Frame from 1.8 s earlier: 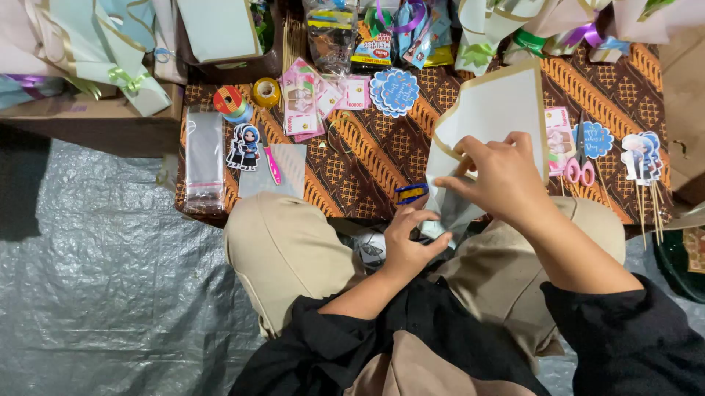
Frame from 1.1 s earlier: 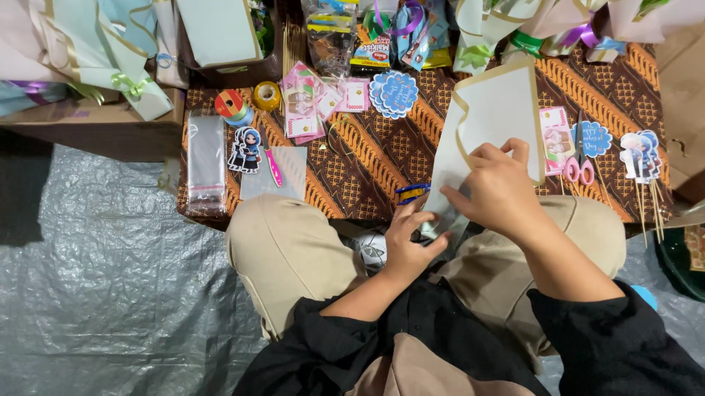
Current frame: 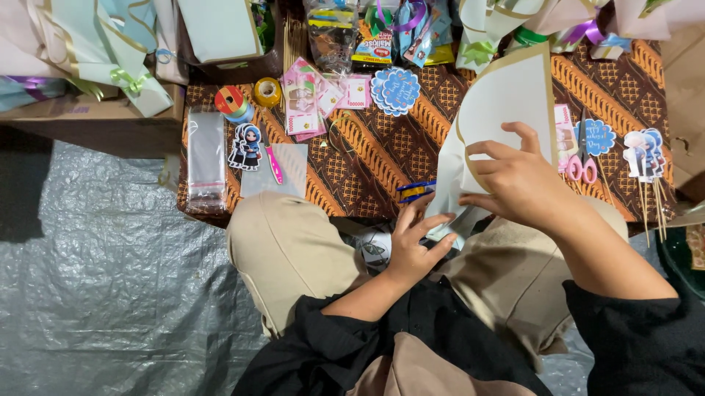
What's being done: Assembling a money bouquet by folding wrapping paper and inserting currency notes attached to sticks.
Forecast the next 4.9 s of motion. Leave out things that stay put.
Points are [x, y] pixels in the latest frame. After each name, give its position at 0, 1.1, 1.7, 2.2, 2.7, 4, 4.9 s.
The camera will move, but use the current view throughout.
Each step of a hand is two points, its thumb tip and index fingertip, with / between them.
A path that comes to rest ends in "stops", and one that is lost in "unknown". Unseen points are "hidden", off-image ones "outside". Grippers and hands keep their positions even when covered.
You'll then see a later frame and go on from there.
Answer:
pale mint wrapping paper with gold border: [496, 132] [491, 131] [434, 125] [439, 122] [446, 124] stops
left hand: [455, 232]/[452, 216] [456, 232]/[451, 223] [430, 206]/[420, 200] [431, 209]/[422, 204] [434, 209]/[423, 204] [431, 210]/[425, 204] [434, 215]/[422, 208]
right hand: [460, 191]/[489, 188] [451, 190]/[467, 179] [426, 192]/[432, 192] [431, 195]/[441, 194] [432, 195]/[428, 200] [431, 196]/[438, 196] [429, 193]/[488, 160]

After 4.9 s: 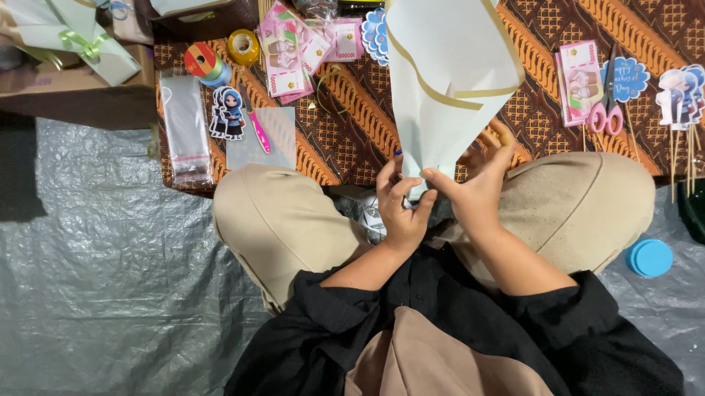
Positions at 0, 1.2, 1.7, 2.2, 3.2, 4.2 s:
pale mint wrapping paper with gold border: [449, 79] [437, 84] [454, 84] [452, 81] [430, 87] [523, 112]
left hand: [433, 187]/[419, 180] [430, 183]/[406, 150] [432, 190]/[413, 181] [427, 190]/[425, 181] [416, 186]/[411, 173] [456, 207]/[460, 198]
right hand: [427, 164]/[495, 122] [427, 168]/[438, 169] [427, 158]/[434, 164] [425, 161]/[431, 168] [437, 163]/[442, 150] [460, 159]/[441, 142]

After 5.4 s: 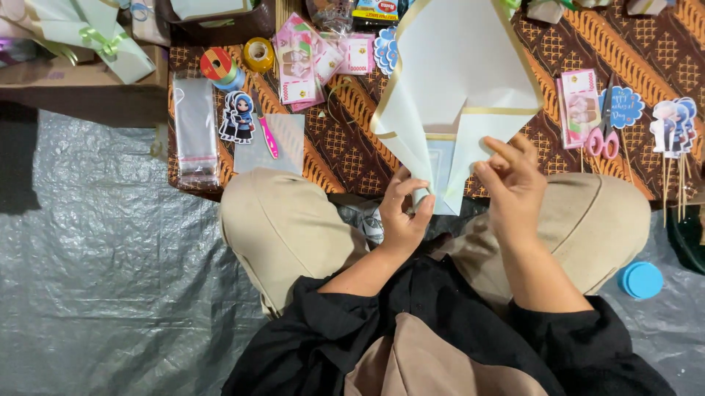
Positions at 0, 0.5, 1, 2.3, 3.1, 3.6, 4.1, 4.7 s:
pale mint wrapping paper with gold border: [454, 97] [452, 91] [455, 90] [443, 89] [440, 91] stops
left hand: [430, 196]/[425, 185] [429, 192]/[425, 181] [431, 196]/[432, 182] [439, 193]/[434, 182] [443, 197]/[434, 178] stops
right hand: [481, 164]/[488, 145] [449, 176]/[453, 170] [438, 181]/[451, 180] [443, 181]/[446, 179] [447, 182]/[451, 184] [453, 181]/[454, 183] [453, 179]/[456, 181] [445, 188]/[453, 181]

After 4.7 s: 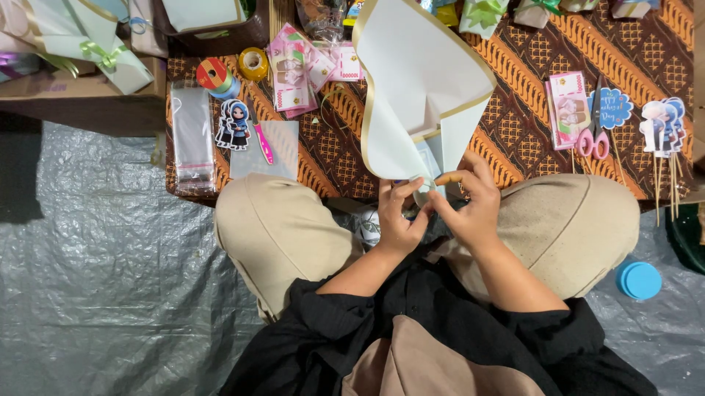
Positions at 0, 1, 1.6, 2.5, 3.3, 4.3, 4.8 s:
pale mint wrapping paper with gold border: [420, 97] [415, 96] [421, 96] [424, 93] [431, 92] [436, 97] [436, 105]
left hand: [433, 201]/[421, 180] [432, 203]/[420, 181] [433, 205]/[423, 183] [436, 208]/[425, 188] [437, 207]/[417, 184] [424, 192]/[404, 166] [426, 194]/[409, 167]
right hand: [431, 188]/[439, 182] [436, 179]/[432, 182] [439, 178]/[443, 180] [444, 184]/[446, 186] [430, 185]/[472, 148] [425, 182]/[462, 157] [424, 187]/[436, 179]

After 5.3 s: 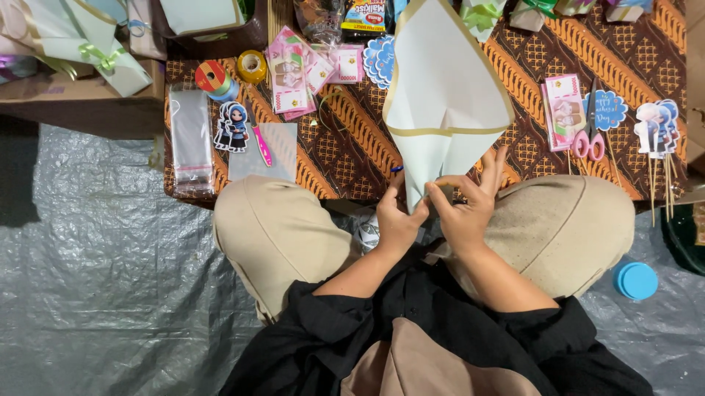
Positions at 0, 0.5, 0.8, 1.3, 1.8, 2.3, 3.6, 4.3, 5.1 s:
pale mint wrapping paper with gold border: [444, 101] [436, 98] [430, 100] [417, 103] [432, 107] [457, 121] [508, 176] [445, 128] [428, 102]
left hand: [429, 203]/[408, 171] [423, 197]/[405, 171] [420, 196]/[407, 173] [422, 199]/[411, 173] [424, 204]/[407, 172] [417, 215]/[406, 174] [441, 226]/[442, 190] [430, 215]/[419, 183] [422, 198]/[408, 166]
right hand: [428, 181]/[437, 183] [423, 182]/[434, 183] [420, 185]/[430, 184] [428, 201]/[470, 150] [420, 212]/[465, 151] [424, 208]/[450, 168] [459, 110]/[473, 136] [609, 133]/[630, 123] [425, 198]/[455, 151]

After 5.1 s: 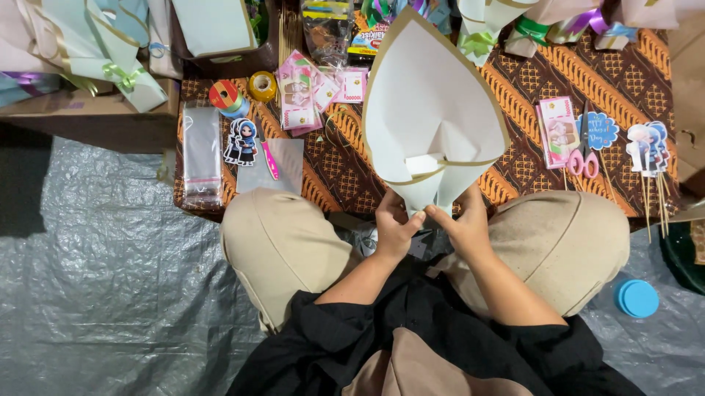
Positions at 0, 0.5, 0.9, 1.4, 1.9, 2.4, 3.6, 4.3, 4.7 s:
pale mint wrapping paper with gold border: [433, 121] [400, 113] [341, 111] [384, 117] [390, 115] [393, 113] [378, 115] [391, 112] [397, 110]
left hand: [428, 210]/[414, 180] [411, 201]/[397, 176] [381, 176]/[365, 163] [403, 184]/[388, 171] [403, 184]/[392, 170] [402, 186]/[391, 171] [400, 187]/[387, 172] [412, 192]/[395, 174] [413, 194]/[395, 173]
right hand: [430, 210]/[458, 167] [423, 202]/[452, 161] [446, 186]/[447, 176] [436, 186]/[431, 179] [434, 182]/[434, 181] [442, 186]/[446, 172] [469, 167]/[477, 161] [423, 191]/[437, 187] [420, 192]/[435, 188]

